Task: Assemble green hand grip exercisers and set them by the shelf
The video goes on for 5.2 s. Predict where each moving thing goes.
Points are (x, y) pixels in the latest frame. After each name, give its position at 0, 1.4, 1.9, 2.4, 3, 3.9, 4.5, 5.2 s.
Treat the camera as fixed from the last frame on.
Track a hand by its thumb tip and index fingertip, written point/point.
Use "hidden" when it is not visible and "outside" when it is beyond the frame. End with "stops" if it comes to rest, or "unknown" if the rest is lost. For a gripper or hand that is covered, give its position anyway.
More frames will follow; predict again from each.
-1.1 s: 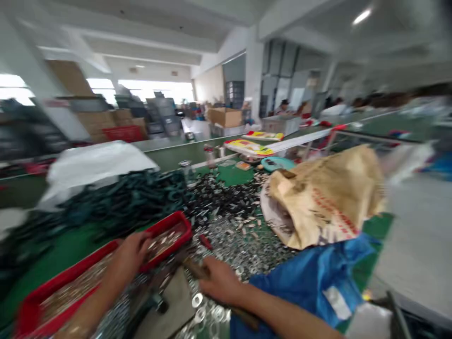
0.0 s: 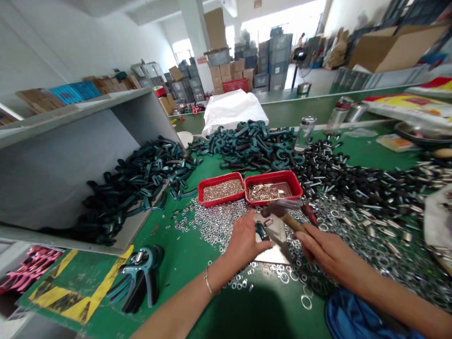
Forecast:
green hand grip exerciser: (267, 234) (137, 269) stops
left hand: (272, 241)/(257, 209) (189, 168)/(183, 161) (204, 160)/(198, 160) (188, 191)/(184, 195) (248, 183)/(253, 181) (259, 232)/(265, 229) (256, 212)/(259, 222) (258, 216)/(258, 219)
right hand: (297, 236)/(301, 247) (259, 218)/(256, 224) unknown

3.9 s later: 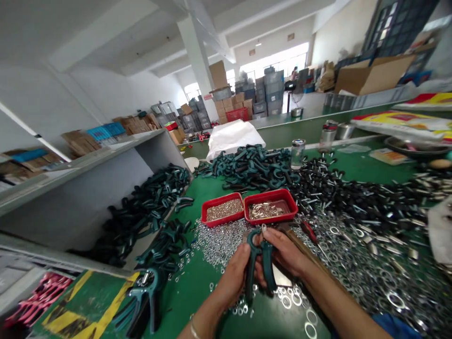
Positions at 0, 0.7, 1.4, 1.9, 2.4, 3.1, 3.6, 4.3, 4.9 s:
green hand grip exerciser: (262, 256) (260, 258) (263, 255) (277, 275) (259, 265) (259, 265) (264, 264) (265, 266) (263, 260)
left hand: (253, 250)/(261, 248) (251, 230)/(256, 241) (253, 234)/(255, 237) (270, 260)/(269, 254) (257, 211)/(257, 213) (253, 206)/(256, 204) (259, 253)/(257, 257) (263, 261)/(262, 262) (268, 280)/(264, 260)
right hand: (267, 231)/(264, 240) (261, 234)/(265, 243) (260, 236)/(264, 245) (266, 261)/(262, 263) (268, 208)/(269, 208) (267, 206)/(263, 205) (268, 239)/(271, 245) (275, 243)/(275, 240) (290, 257)/(290, 254)

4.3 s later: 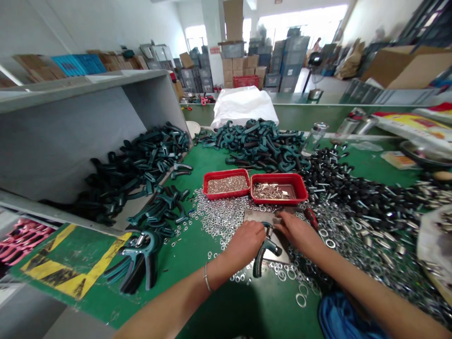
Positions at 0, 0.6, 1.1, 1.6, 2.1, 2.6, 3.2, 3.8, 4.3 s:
wooden-handled claw hammer: (307, 243) (308, 244) (374, 245) (372, 254) stops
red-handled screwdriver: (312, 218) (312, 218) (312, 218) (310, 218) (285, 213) (282, 213) (265, 218) (308, 213) (308, 214)
green hand grip exerciser: (266, 244) (266, 238) (265, 238) (266, 236) (266, 236) (266, 235) (265, 238) (266, 237) (262, 233)
left hand: (268, 240)/(265, 240) (271, 257)/(269, 239) (258, 237)/(255, 215) (264, 243)/(262, 227) (264, 243)/(260, 227) (265, 242)/(259, 227) (263, 241)/(258, 230) (263, 243)/(259, 223) (223, 182)/(220, 177)
right hand: (281, 225)/(280, 222) (298, 240)/(296, 237) (347, 222)/(346, 225) (313, 225)/(319, 226) (277, 215)/(278, 217) (273, 215)/(275, 218) (260, 223)/(262, 222) (306, 217)/(314, 220) (233, 184)/(235, 189)

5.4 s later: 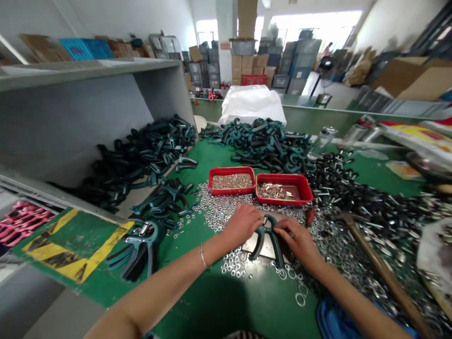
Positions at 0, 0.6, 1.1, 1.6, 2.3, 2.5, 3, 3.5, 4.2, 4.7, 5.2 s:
wooden-handled claw hammer: (374, 260) (374, 260) (374, 260) (380, 247) (297, 250) (302, 253) (317, 248) (316, 248) (314, 242) (316, 243) (319, 232)
left hand: (261, 216)/(259, 218) (266, 229)/(264, 229) (270, 236)/(266, 236) (231, 179)/(231, 180) (240, 183)/(240, 185) (258, 204)/(258, 205) (267, 213)/(266, 215) (270, 218)/(269, 218) (269, 214)/(268, 217) (270, 216)/(268, 217) (270, 239)/(262, 228)
right hand: (277, 229)/(277, 232) (270, 231)/(268, 231) (310, 238)/(303, 229) (374, 251)/(389, 260) (299, 256)/(301, 259) (301, 258)/(304, 264) (311, 249)/(313, 262) (310, 251)/(311, 261) (309, 244)/(309, 251) (311, 246)/(310, 253) (312, 233)/(311, 239)

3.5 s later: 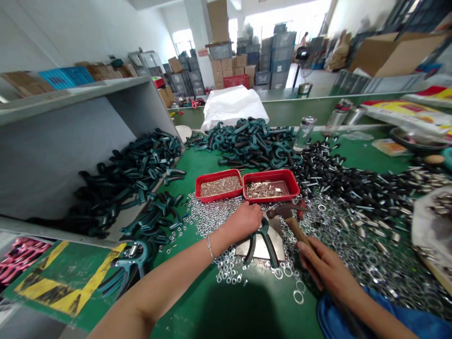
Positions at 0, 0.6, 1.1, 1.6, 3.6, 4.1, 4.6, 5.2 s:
wooden-handled claw hammer: (304, 241) (301, 235) (303, 237) (304, 225) (316, 263) stops
green hand grip exerciser: (261, 235) (261, 235) (261, 235) (261, 236) (121, 274) stops
green and black grip handle: hidden hidden hidden hidden hidden (108, 213) (147, 239) (208, 264)
small metal coil spring: hidden hidden hidden hidden hidden hidden (335, 224) (258, 251)
left hand: (257, 217)/(257, 217) (256, 214)/(256, 216) (258, 216)/(257, 217) (259, 240)/(251, 229) unknown
right hand: (298, 245)/(300, 256) (294, 239)/(297, 246) (298, 241)/(298, 247) (295, 228)/(297, 234) (300, 304)/(291, 291) (371, 246)/(365, 243) (332, 221)/(335, 223) (260, 244)/(262, 247)

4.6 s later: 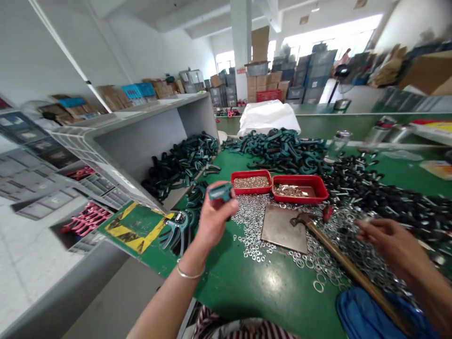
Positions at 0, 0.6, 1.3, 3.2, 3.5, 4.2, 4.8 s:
green and black grip handle: (220, 194) (237, 240) (263, 234) hidden hidden (265, 226) (277, 236)
small metal coil spring: (362, 226) (285, 233) hidden hidden hidden (288, 226) (293, 229)
left hand: (231, 201)/(230, 190) (235, 246)/(234, 246) (283, 242)/(281, 234) unknown
right hand: (359, 222)/(362, 226) (288, 227)/(288, 232) unknown

